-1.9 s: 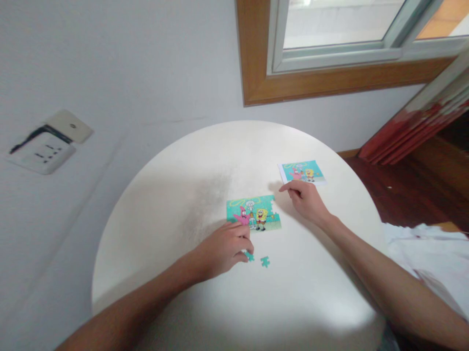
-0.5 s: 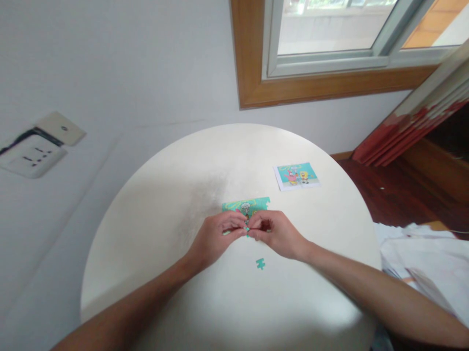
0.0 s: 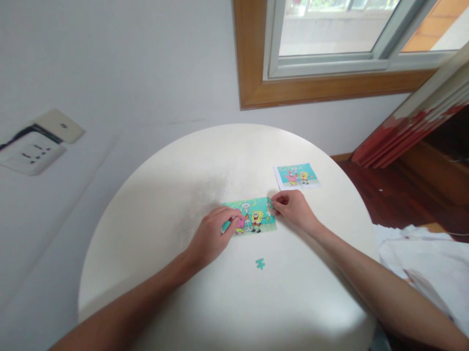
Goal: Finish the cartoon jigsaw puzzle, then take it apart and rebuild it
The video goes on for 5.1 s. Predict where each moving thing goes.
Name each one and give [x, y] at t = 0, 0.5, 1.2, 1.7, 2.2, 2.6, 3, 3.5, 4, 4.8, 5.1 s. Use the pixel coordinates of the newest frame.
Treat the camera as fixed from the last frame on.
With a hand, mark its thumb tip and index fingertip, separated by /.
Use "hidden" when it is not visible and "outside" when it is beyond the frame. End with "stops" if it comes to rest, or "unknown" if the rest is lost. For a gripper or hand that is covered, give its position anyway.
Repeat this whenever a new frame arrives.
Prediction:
small turquoise jigsaw piece: [260, 263] [260, 263] [260, 263] [260, 263] [261, 265] [265, 266] [264, 269] [260, 257] [256, 244] [270, 211] [270, 212]
left hand: [239, 219]/[243, 221] [230, 212]/[234, 214] [227, 209]/[230, 212] [260, 272]/[263, 259] [260, 267]/[260, 265] [259, 266]/[260, 271] [264, 274]/[266, 271] [261, 259]/[262, 266] [255, 244]/[257, 249] [250, 237]/[257, 229] [252, 239]/[258, 232]
right hand: [274, 204]/[271, 205] [272, 205]/[269, 206] [283, 202]/[272, 202] [282, 201]/[272, 201] [282, 201]/[272, 200] [284, 195]/[275, 195] [282, 197]/[273, 197] [281, 196]/[273, 197] [258, 240]/[262, 242] [274, 208]/[274, 211] [273, 210]/[271, 213]

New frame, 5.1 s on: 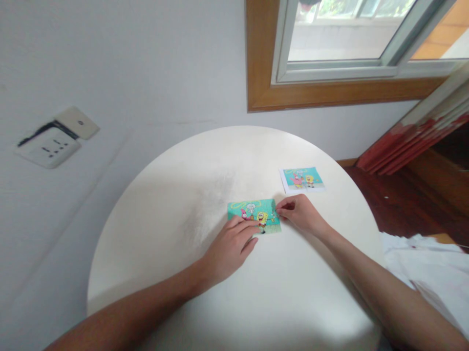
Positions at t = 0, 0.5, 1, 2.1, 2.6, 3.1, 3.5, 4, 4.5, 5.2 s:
cartoon jigsaw puzzle: [254, 215] [254, 215] [254, 215] [254, 215] [254, 215] [254, 215] [254, 215] [253, 216] [304, 204] [317, 195]
left hand: [257, 239]/[263, 232] [258, 239]/[263, 238] [259, 242]/[264, 243] [231, 205]/[237, 204] [245, 224]/[249, 205] [254, 240]/[255, 213] [237, 220]/[234, 193] [244, 232]/[253, 212] [304, 219]/[305, 201] [269, 199]/[268, 184]
right hand: [278, 211]/[276, 214] [280, 209]/[278, 212] [287, 211]/[276, 213] [298, 195]/[286, 194] [264, 221]/[262, 199] [253, 234]/[254, 210] [281, 222]/[282, 199] [303, 196]/[300, 181] [339, 168]/[331, 158] [311, 193]/[301, 178]

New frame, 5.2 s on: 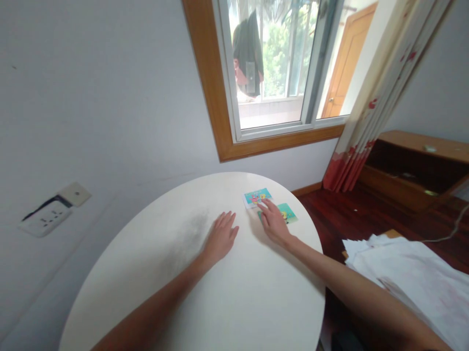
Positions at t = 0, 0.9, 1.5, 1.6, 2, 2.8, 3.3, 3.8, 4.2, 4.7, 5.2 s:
cartoon jigsaw puzzle: [279, 215] [279, 215] [279, 215] [279, 215] [260, 227] [217, 247] [188, 270] stops
cartoon reference picture card: [258, 197] [258, 197] [258, 197] [258, 197] [258, 197] [248, 202] [189, 227] stops
left hand: [237, 228]/[236, 216] [220, 246]/[221, 231] [216, 242]/[221, 237] [217, 242]/[223, 237] [221, 247]/[223, 235] [220, 261]/[217, 238] [180, 291]/[183, 253] [171, 298]/[175, 259] [171, 295]/[177, 259] [185, 259]/[184, 256] [177, 248]/[184, 244]
right hand: [263, 215]/[257, 206] [224, 243]/[221, 229] [280, 210]/[278, 203] [288, 208]/[286, 202] [263, 224]/[265, 215] [251, 204]/[255, 200] [191, 235]/[196, 225] [192, 287]/[194, 251] [194, 277]/[195, 247] [189, 256]/[192, 257] [187, 245]/[182, 246]

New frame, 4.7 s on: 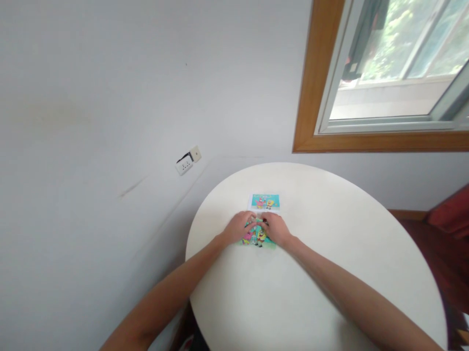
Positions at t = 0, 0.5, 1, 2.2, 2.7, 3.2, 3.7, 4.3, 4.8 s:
cartoon jigsaw puzzle: [256, 233] [257, 233] [256, 232] [260, 225] [263, 226] [255, 222] [258, 222] [253, 224] [255, 228]
left hand: [256, 224]/[255, 221] [253, 213]/[258, 212] [252, 213]/[256, 211] [257, 232]/[258, 224] [252, 227]/[262, 223] [255, 228]/[256, 216] [252, 225]/[254, 216] [243, 237]/[242, 230] [244, 222]/[250, 220]
right hand: [260, 223]/[261, 225] [261, 213]/[256, 213] [260, 212]/[259, 217] [261, 229]/[263, 224] [262, 234]/[265, 221] [258, 224]/[262, 222] [267, 221]/[267, 218] [262, 240]/[263, 222] [264, 223]/[260, 224]

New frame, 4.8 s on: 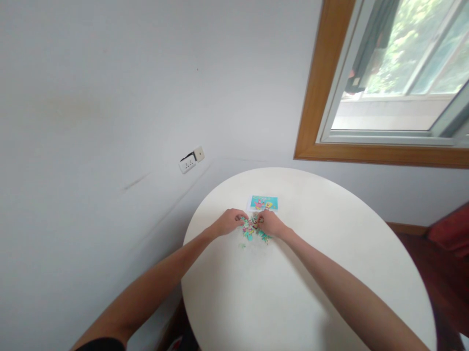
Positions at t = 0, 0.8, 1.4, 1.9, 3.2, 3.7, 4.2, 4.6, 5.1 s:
left hand: [241, 223]/[247, 222] [253, 236]/[257, 219] [257, 231]/[256, 233] [250, 226]/[256, 225] [261, 215]/[263, 212] [262, 210]/[262, 211] [244, 229]/[247, 215] [234, 220]/[240, 216] [252, 243]/[255, 229]
right hand: [260, 225]/[257, 226] [265, 221]/[259, 222] [262, 238]/[262, 234] [262, 234]/[260, 232] [262, 217]/[265, 220] [263, 211]/[265, 216] [260, 232]/[260, 222] [263, 228]/[262, 227] [265, 224]/[265, 230]

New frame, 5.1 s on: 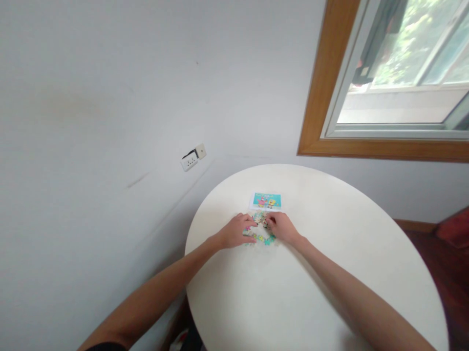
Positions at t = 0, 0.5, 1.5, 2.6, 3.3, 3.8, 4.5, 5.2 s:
cartoon jigsaw puzzle: [259, 230] [261, 231] [263, 229] [249, 227] [254, 229] [256, 227] [260, 232] [261, 231]
left hand: [255, 242]/[258, 228] [258, 220]/[260, 219] [256, 229]/[261, 222] [238, 216]/[237, 201] [254, 213]/[255, 210] [249, 229]/[250, 217] [254, 220]/[257, 214] [255, 228]/[257, 215]
right hand: [268, 222]/[268, 228] [271, 218]/[272, 225] [271, 226]/[263, 224] [261, 224]/[258, 222] [255, 216]/[252, 217] [265, 221]/[261, 217] [277, 220]/[270, 217] [266, 242]/[270, 227]

